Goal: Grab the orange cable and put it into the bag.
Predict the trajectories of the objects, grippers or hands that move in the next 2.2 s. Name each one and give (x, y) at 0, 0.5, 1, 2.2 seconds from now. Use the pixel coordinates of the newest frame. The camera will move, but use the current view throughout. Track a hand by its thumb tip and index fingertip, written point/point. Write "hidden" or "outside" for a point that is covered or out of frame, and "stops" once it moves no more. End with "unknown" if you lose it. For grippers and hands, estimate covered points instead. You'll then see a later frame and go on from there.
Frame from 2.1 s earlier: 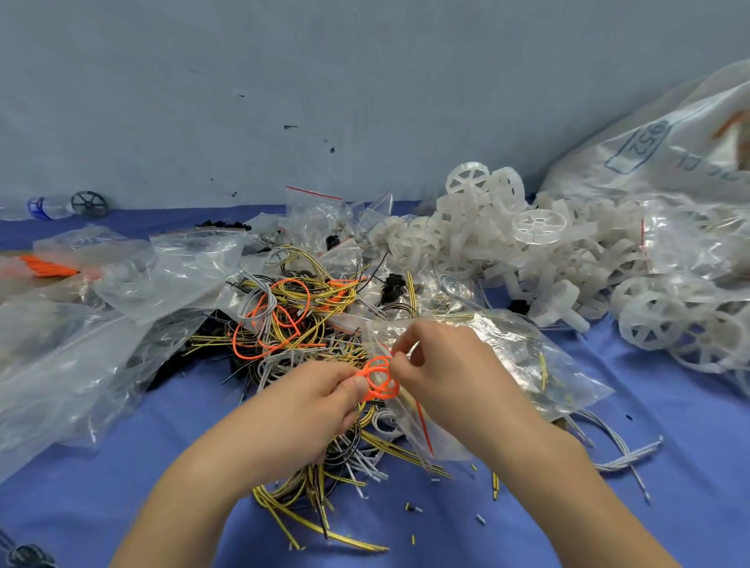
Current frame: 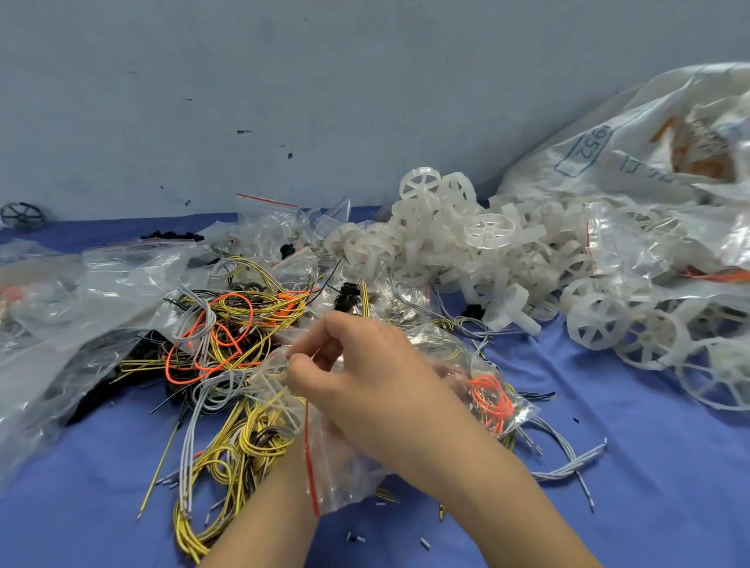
clear zip bag with red seal: (404, 422) (391, 385) (352, 411) (445, 404)
right hand: (289, 359)/(289, 369) (356, 286)/(352, 291) (377, 311)/(370, 301) (438, 305)/(434, 294)

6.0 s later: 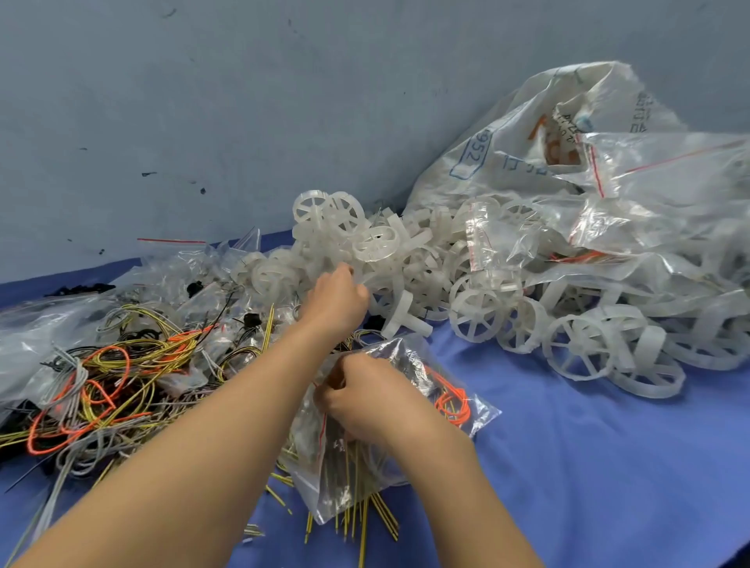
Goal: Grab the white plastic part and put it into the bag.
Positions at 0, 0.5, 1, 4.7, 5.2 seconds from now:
coiled orange cable: (450, 401) (454, 400) (435, 411) hidden (393, 445)
clear zip bag with red seal: (375, 439) (385, 443) (365, 421) hidden (299, 432)
white plastic wheel with stem: (401, 315) (399, 317) (247, 297) hidden (391, 412)
left hand: (357, 282)/(349, 271) (380, 318)/(403, 283) (244, 287)/(265, 279) unknown
right hand: (321, 389)/(334, 399) (323, 395)/(333, 389) (281, 372)/(290, 381) (358, 292)/(353, 301) (442, 319)/(478, 322)

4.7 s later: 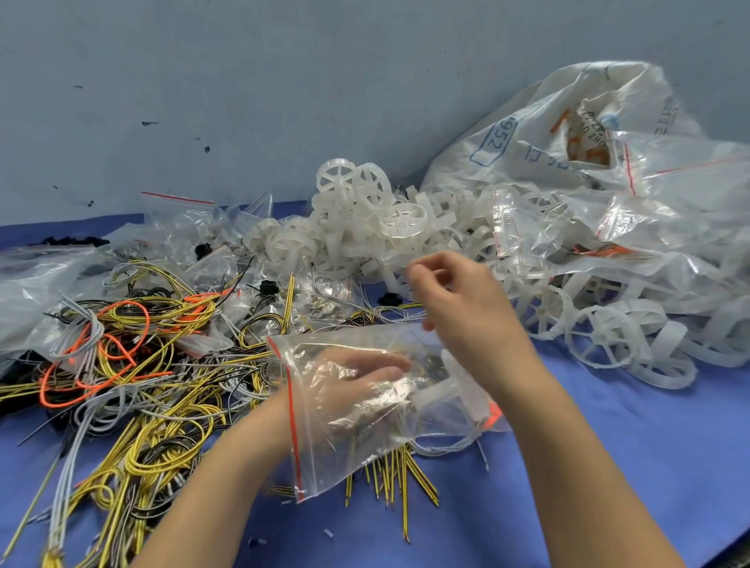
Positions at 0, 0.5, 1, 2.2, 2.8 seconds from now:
white plastic wheel with stem: (544, 310) (544, 310) (554, 318) (211, 368) (264, 396)
right hand: (410, 264)/(403, 273) (469, 301)/(504, 307) (461, 296)/(523, 298) (264, 331)/(296, 303) (299, 332)/(304, 343)

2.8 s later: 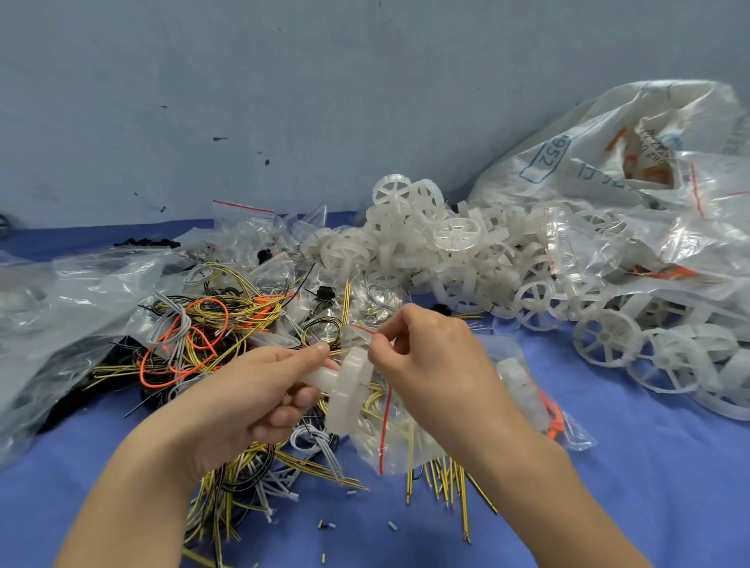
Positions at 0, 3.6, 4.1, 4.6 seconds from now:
coiled orange cable: (551, 416) (571, 393) stops
clear zip bag with red seal: (463, 404) (498, 377) (489, 372) (486, 371)
white plastic wheel with stem: (521, 392) (543, 386) (537, 386) hidden
right hand: (374, 335)/(376, 345) (373, 327)/(369, 330) (382, 309)/(386, 318) (405, 309)/(401, 314)

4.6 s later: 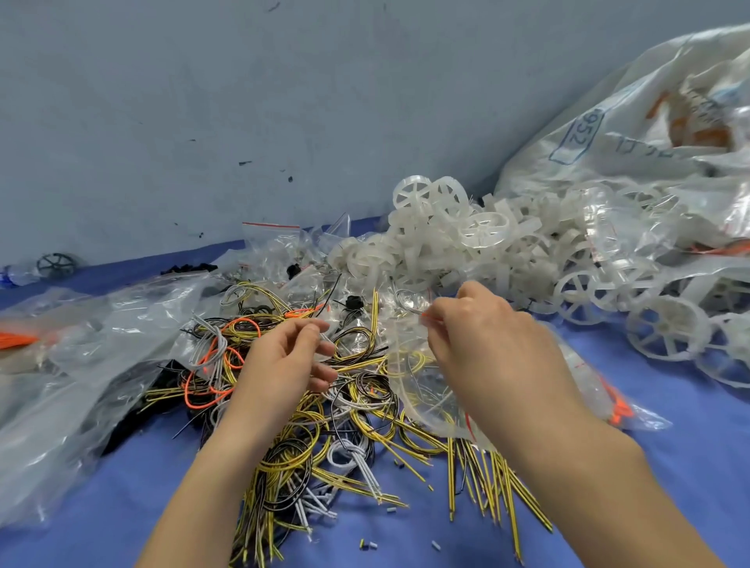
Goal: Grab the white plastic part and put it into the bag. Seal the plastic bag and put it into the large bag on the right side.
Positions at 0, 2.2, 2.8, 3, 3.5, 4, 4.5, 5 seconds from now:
coiled orange cable: (618, 405) (494, 477) (533, 401) (538, 416) (531, 423) (520, 433) (523, 404) (523, 404)
clear zip bag with red seal: (521, 381) (520, 388) (505, 271) (457, 311) (436, 328) (427, 341) (438, 381) (438, 381)
white plastic wheel with stem: hidden (504, 437) (523, 364) (514, 382) (505, 391) (495, 400) (494, 388) (494, 388)
white plastic wheel with stem: hidden (483, 382) (506, 310) (492, 334) (472, 341) (458, 356) hidden hidden
small zip bag of metal parts: hidden hidden hidden hidden (315, 274) (325, 266) (222, 375) (226, 314)
left hand: (312, 325)/(331, 328) (430, 415)/(433, 374) (326, 264)/(334, 259) (313, 271)/(311, 274) (311, 284)/(303, 283) (299, 201)/(301, 221) (238, 248)/(278, 288) (171, 293)/(212, 289)

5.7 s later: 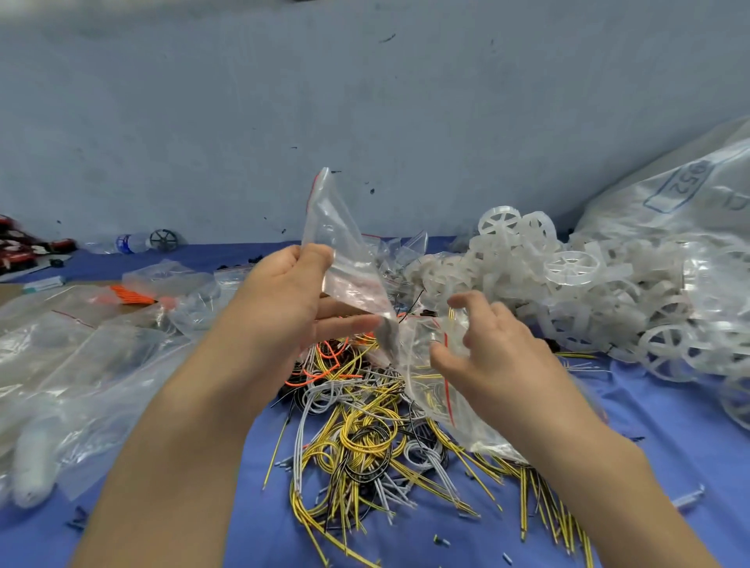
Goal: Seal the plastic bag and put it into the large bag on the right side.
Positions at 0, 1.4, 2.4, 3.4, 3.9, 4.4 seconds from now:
coiled orange cable: hidden hidden (604, 477) (604, 461) (606, 469) (595, 449)
clear zip bag with red seal: (480, 404) (515, 403) (548, 412) (547, 362) (540, 359) (529, 363)
white plastic wheel with stem: hidden hidden hidden (574, 433) (564, 436) (561, 427)
white plastic wheel with stem: hidden hidden hidden (552, 391) (513, 406) (503, 399)
small zip bag of metal parts: (349, 269) (453, 307) (478, 341) (526, 355) (522, 364) (508, 368)
left hand: (327, 247)/(342, 258) (451, 305)/(484, 312) (483, 332)/(499, 347) (509, 349)/(491, 350) (520, 255)/(504, 259) (513, 328)/(492, 320)
right hand: (431, 334)/(446, 296) (488, 285)/(494, 316) (490, 290)/(495, 315) (566, 240)/(551, 269) (540, 257)/(505, 258) (532, 268)/(503, 277)

